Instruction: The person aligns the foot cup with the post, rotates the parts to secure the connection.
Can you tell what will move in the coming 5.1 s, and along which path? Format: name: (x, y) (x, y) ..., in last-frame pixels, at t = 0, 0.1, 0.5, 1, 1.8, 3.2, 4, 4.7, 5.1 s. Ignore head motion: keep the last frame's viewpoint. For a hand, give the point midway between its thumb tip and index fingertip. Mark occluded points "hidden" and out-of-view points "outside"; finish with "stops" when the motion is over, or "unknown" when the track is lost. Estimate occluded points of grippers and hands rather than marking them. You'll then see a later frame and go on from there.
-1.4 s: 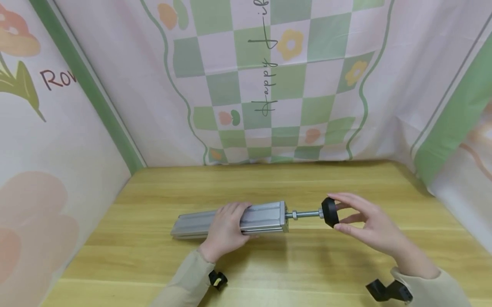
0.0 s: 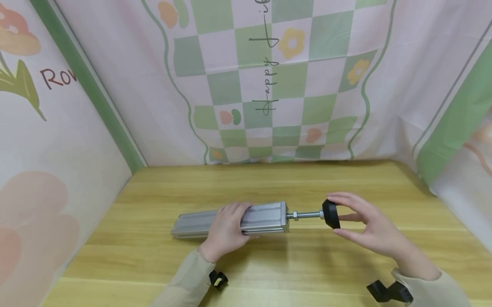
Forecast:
right hand: (341, 216) (340, 215) (341, 214) (339, 207) (340, 211) (339, 206) (344, 218) (339, 208) (342, 204)

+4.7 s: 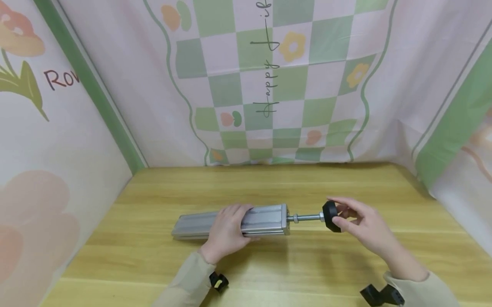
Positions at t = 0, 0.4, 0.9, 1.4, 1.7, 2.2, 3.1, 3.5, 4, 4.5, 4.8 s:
right hand: (338, 210) (341, 206) (338, 212) (340, 215) (340, 208) (341, 205) (340, 213) (342, 209) (341, 210) (341, 225) (341, 221)

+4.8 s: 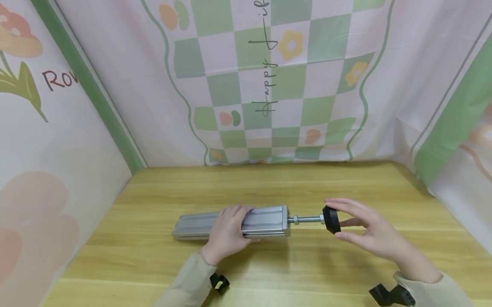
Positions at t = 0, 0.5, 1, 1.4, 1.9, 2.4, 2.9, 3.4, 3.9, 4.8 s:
silver aluminum post: (234, 223) (235, 225) (236, 225) (236, 226) (236, 227) (235, 227) (245, 217) (254, 209) (253, 214) (255, 218)
black foot cup with threaded stem: (326, 219) (329, 221) (329, 221) (329, 221) (329, 224) (328, 220) (333, 191) (331, 161) (332, 171) (342, 187)
left hand: (266, 224) (269, 226) (270, 226) (270, 227) (269, 228) (267, 228) (274, 216) (276, 208) (252, 226) (253, 228)
right hand: (341, 220) (342, 210) (343, 222) (341, 216) (342, 214) (343, 220) (345, 184) (337, 152) (334, 157) (355, 181)

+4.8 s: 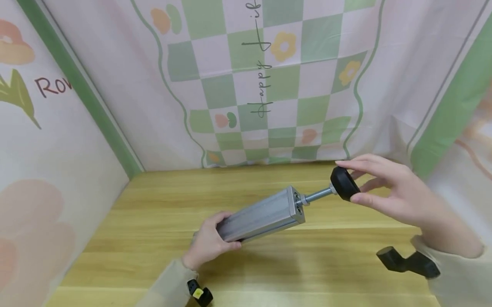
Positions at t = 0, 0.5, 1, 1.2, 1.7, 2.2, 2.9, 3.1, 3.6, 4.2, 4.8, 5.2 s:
black foot cup with threaded stem: (337, 187) (327, 175) (336, 184) (340, 189) (339, 190) (341, 191) (340, 192) (339, 193) (342, 195) (343, 200) (346, 205) (342, 201)
right hand: (350, 180) (347, 175) (348, 179) (349, 180) (357, 187) (352, 180) (354, 192) (352, 189) (352, 178) (357, 200) (356, 187) (355, 201)

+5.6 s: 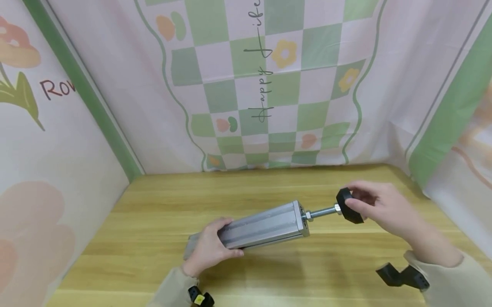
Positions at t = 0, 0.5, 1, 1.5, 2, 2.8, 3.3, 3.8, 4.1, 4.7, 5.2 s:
right hand: (353, 198) (353, 204) (352, 206) (348, 197) (355, 210) (352, 196) (359, 212) (356, 203) (358, 201) (361, 209) (360, 203)

